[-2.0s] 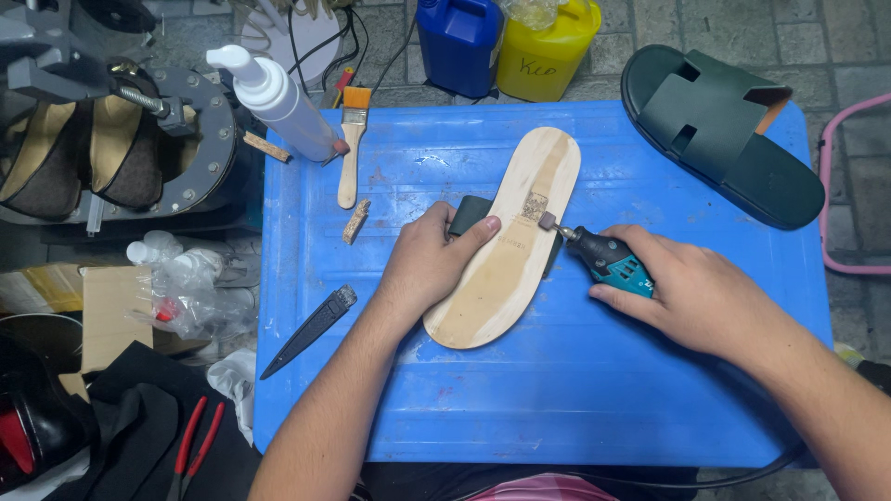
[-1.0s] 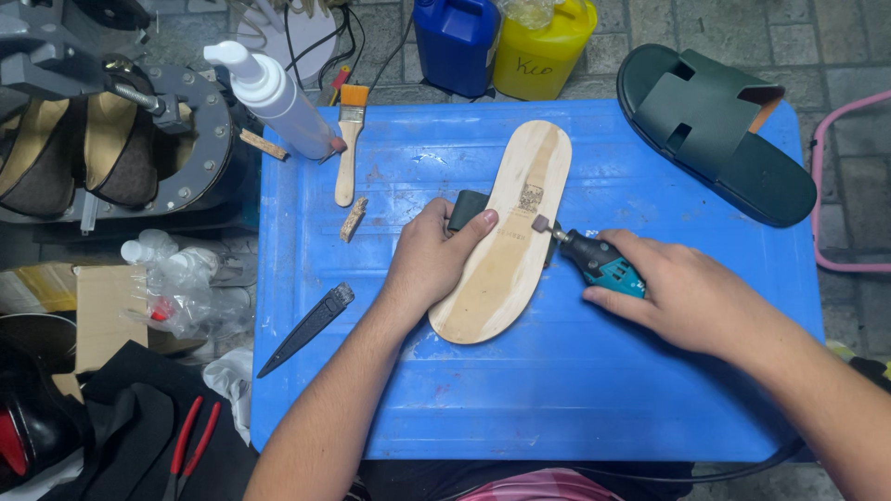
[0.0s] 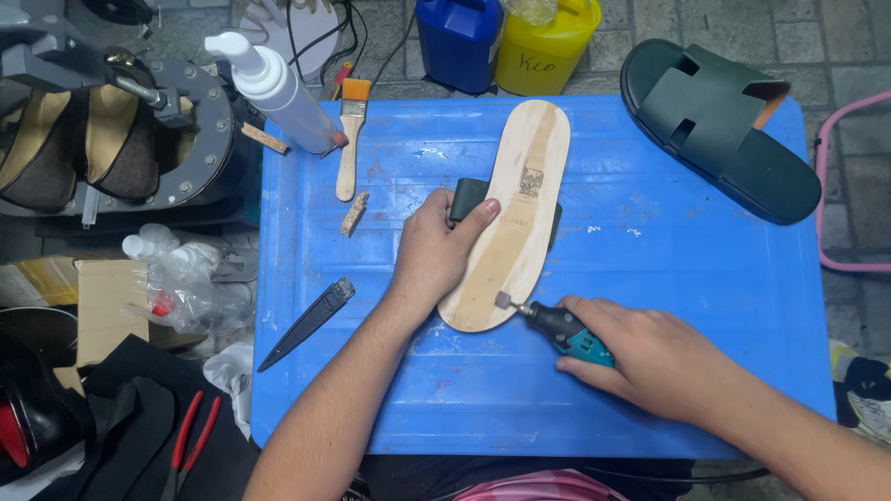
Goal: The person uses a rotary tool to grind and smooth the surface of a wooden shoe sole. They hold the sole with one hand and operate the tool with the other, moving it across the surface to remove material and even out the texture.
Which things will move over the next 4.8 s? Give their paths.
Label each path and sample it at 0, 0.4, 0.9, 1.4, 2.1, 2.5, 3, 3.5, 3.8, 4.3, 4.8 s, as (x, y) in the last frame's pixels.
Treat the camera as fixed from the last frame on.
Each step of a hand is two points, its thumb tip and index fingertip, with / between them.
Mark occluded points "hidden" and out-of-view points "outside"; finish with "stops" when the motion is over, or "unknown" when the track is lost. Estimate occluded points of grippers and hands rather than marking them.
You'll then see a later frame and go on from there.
sandal with wooden sole: (511, 217) (510, 217) (510, 212) (509, 212) (510, 211) (509, 211) (509, 210) (508, 208) (510, 209) (508, 236) (507, 248)
teal and black rotary tool: (571, 335) (605, 277) (599, 287) (567, 346) (561, 363) (570, 333) (580, 328) (577, 331) (574, 348) (641, 244) (634, 247)
left hand: (495, 204)/(470, 217) (494, 202)/(475, 218) (496, 200)/(474, 213) (494, 199)/(471, 214) (495, 199)/(472, 213) (494, 199)/(472, 214) (494, 196)/(473, 209) (494, 195)/(473, 209) (495, 196)/(474, 208) (492, 229)/(462, 227) (507, 225)/(493, 202)
right hand: (558, 369)/(560, 303) (585, 307)/(594, 243) (584, 324)/(594, 262) (561, 378)/(555, 312) (553, 397)/(544, 328) (561, 369)/(562, 304) (567, 364)/(570, 295) (566, 364)/(570, 298) (568, 383)/(557, 312) (616, 283)/(633, 217) (618, 281)/(626, 212)

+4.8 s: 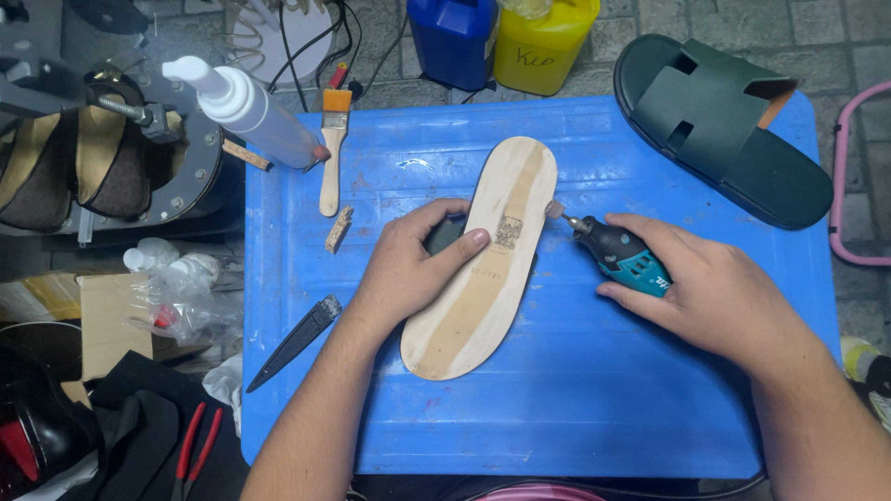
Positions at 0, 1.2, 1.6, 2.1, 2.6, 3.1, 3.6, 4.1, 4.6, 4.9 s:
sandal with wooden sole: (487, 259) (484, 265) (485, 265) (484, 263) (482, 262) (481, 258) (479, 255) (478, 249) stops
teal and black rotary tool: (621, 256) (595, 259) (582, 308) (587, 293) (587, 271) (587, 261) (584, 273) (583, 280) (582, 286) (574, 330)
left hand: (485, 236)/(474, 211) (487, 221)/(475, 242) (487, 218)/(474, 242) (486, 218)/(475, 241) (484, 217)/(473, 237) (481, 210)/(474, 233) (476, 207)/(471, 228) (473, 201)/(469, 224) stops
right hand: (604, 293)/(613, 219) (582, 294)/(586, 226) (575, 341)/(560, 272) (577, 328)/(565, 260) (573, 306)/(565, 233) (574, 298)/(568, 225) (573, 311)/(566, 238) (569, 318)/(558, 244) (573, 320)/(559, 249) (577, 366)/(547, 301)

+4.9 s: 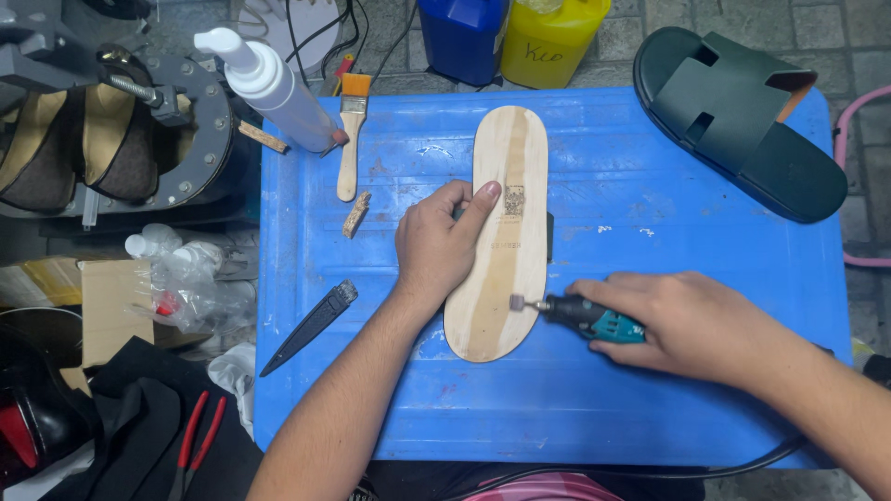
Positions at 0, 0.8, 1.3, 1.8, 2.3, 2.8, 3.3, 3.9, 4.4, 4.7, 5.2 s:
sandal with wooden sole: (501, 234) (502, 228) (495, 220) (488, 213) (487, 209) (489, 211) (489, 210) (494, 295) (490, 326) stops
teal and black rotary tool: (596, 319) (609, 314) (609, 297) (599, 355) (593, 358) (604, 306) (611, 308) (661, 242) (686, 257) (675, 260) (666, 261)
left hand: (496, 190)/(485, 210) (490, 181)/(477, 211) (476, 166)/(472, 204) (455, 157)/(460, 196) (451, 152)/(458, 192) (457, 155)/(458, 200) (458, 154)/(467, 190) (494, 250)/(487, 223) (543, 323)/(547, 246) (538, 327)/(544, 248) (539, 329)/(541, 249)
right hand: (600, 353)/(568, 290) (606, 347)/(586, 279) (599, 330)/(584, 260) (595, 382)/(571, 319) (594, 383)/(568, 315) (595, 340)/(580, 274) (607, 341)/(593, 274) (638, 282)/(645, 204) (664, 297)/(644, 217) (674, 293)/(634, 219) (664, 295)/(635, 223)

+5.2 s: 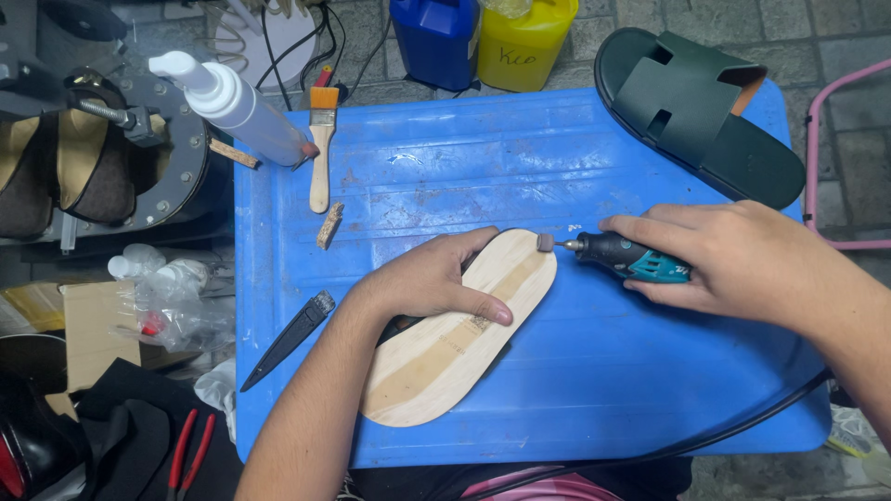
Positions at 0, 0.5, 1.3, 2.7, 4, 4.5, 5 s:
sandal with wooden sole: (461, 330) (460, 328) (460, 328) (479, 322) stops
teal and black rotary tool: (633, 257) (633, 260) (634, 262) (612, 263) (588, 312) (609, 254) (592, 290)
left hand: (512, 328)/(515, 249) (511, 325)/(517, 251) (511, 325)/(517, 250) (503, 237)/(493, 254) (496, 230)/(487, 252) stops
right hand: (633, 291)/(603, 221) (632, 294)/(600, 223) (629, 302)/(601, 230) (596, 298)/(593, 226) (581, 347)/(565, 279) (598, 291)/(594, 221) (584, 324)/(572, 251)

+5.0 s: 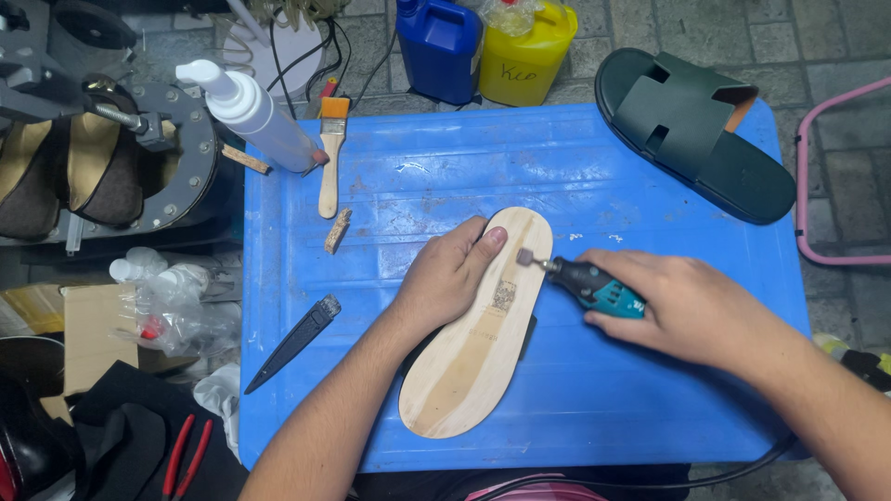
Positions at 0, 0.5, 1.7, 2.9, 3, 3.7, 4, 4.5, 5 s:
sandal with wooden sole: (483, 323) (484, 321) (482, 319) (489, 278) (487, 278) stops
teal and black rotary tool: (596, 289) (608, 252) (578, 337) (608, 263) (604, 260) (593, 262) (580, 310) (587, 290) (590, 262)
left hand: (502, 232)/(492, 257) (501, 231)/(493, 258) (489, 223)/(486, 252) (489, 235)/(477, 166) (489, 223)/(469, 163) (495, 216)/(482, 161) (492, 217)/(480, 164) (490, 214)/(478, 161) (485, 207)/(473, 155)
right hand: (588, 323)/(576, 252) (591, 288)/(593, 220) (575, 369)/(554, 305) (597, 299)/(598, 230) (595, 294)/(592, 227) (588, 297)/(575, 233) (587, 346)/(548, 273) (586, 327)/(558, 254) (585, 301)/(562, 226)

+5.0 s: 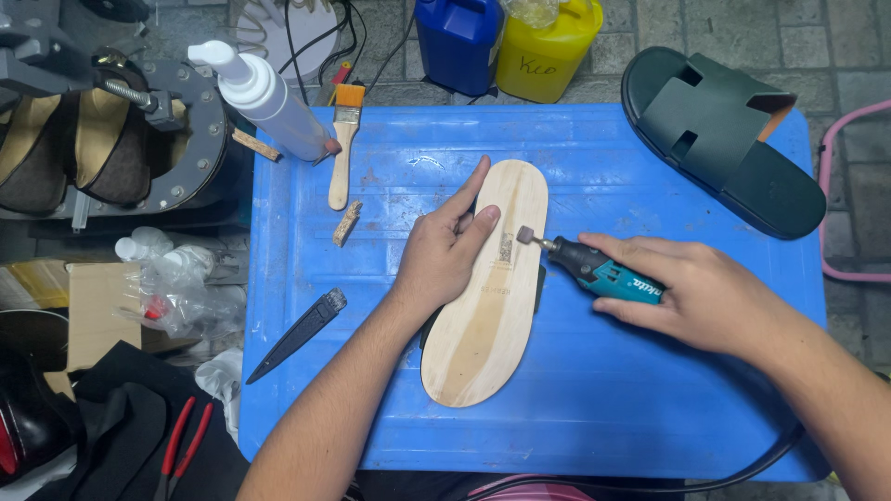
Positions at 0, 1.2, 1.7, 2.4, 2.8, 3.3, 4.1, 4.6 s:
sandal with wooden sole: (490, 284) (496, 277) (497, 271) (500, 262) (500, 259) (501, 256) stops
teal and black rotary tool: (603, 273) (594, 339) (595, 353) (603, 355) (612, 345) (615, 352) (611, 387) (625, 368)
left hand: (498, 212)/(487, 158) (497, 206)/(481, 152) (489, 200)/(468, 149) (478, 190)/(451, 145) (471, 190)/(444, 149) (472, 182)/(443, 140) (464, 177)/(436, 139) (463, 179)/(434, 143)
right hand: (595, 312)/(576, 235) (597, 375)/(564, 303) (598, 386)/(563, 315) (608, 390)/(577, 318) (618, 382)/(589, 311) (621, 389)/(593, 316) (619, 422)/(587, 350) (634, 404)/(601, 334)

